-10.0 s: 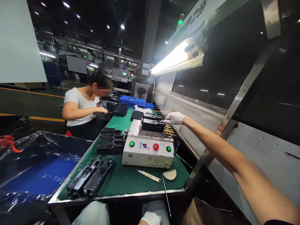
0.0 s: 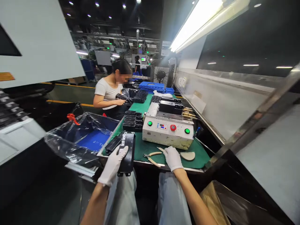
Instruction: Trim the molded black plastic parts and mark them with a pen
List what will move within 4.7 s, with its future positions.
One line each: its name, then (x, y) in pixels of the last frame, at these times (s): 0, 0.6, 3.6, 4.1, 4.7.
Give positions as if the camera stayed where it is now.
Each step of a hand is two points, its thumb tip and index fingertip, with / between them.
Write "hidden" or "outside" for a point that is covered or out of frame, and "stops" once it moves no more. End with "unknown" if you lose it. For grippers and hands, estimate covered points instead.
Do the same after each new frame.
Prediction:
black molded plastic housing: (127, 153) hidden (136, 213) (136, 209) (138, 211)
cream-handled trimming knife: (163, 151) (144, 177) (141, 186) (141, 188) (155, 184)
right hand: (165, 152)/(164, 152) (150, 178)/(145, 178) (142, 192)/(137, 195) (143, 191)/(140, 207) (156, 186)/(148, 195)

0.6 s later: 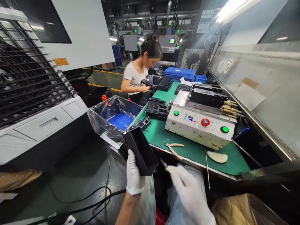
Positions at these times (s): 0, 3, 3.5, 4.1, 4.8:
black molded plastic housing: hidden (156, 195) (156, 192) (159, 195) (162, 199)
cream-handled trimming knife: (169, 168) (166, 176) (165, 178) (180, 179) (179, 168)
right hand: (174, 170)/(168, 169) (167, 182)/(160, 182) (167, 181)/(163, 194) (181, 180)/(171, 185) (178, 165)/(180, 179)

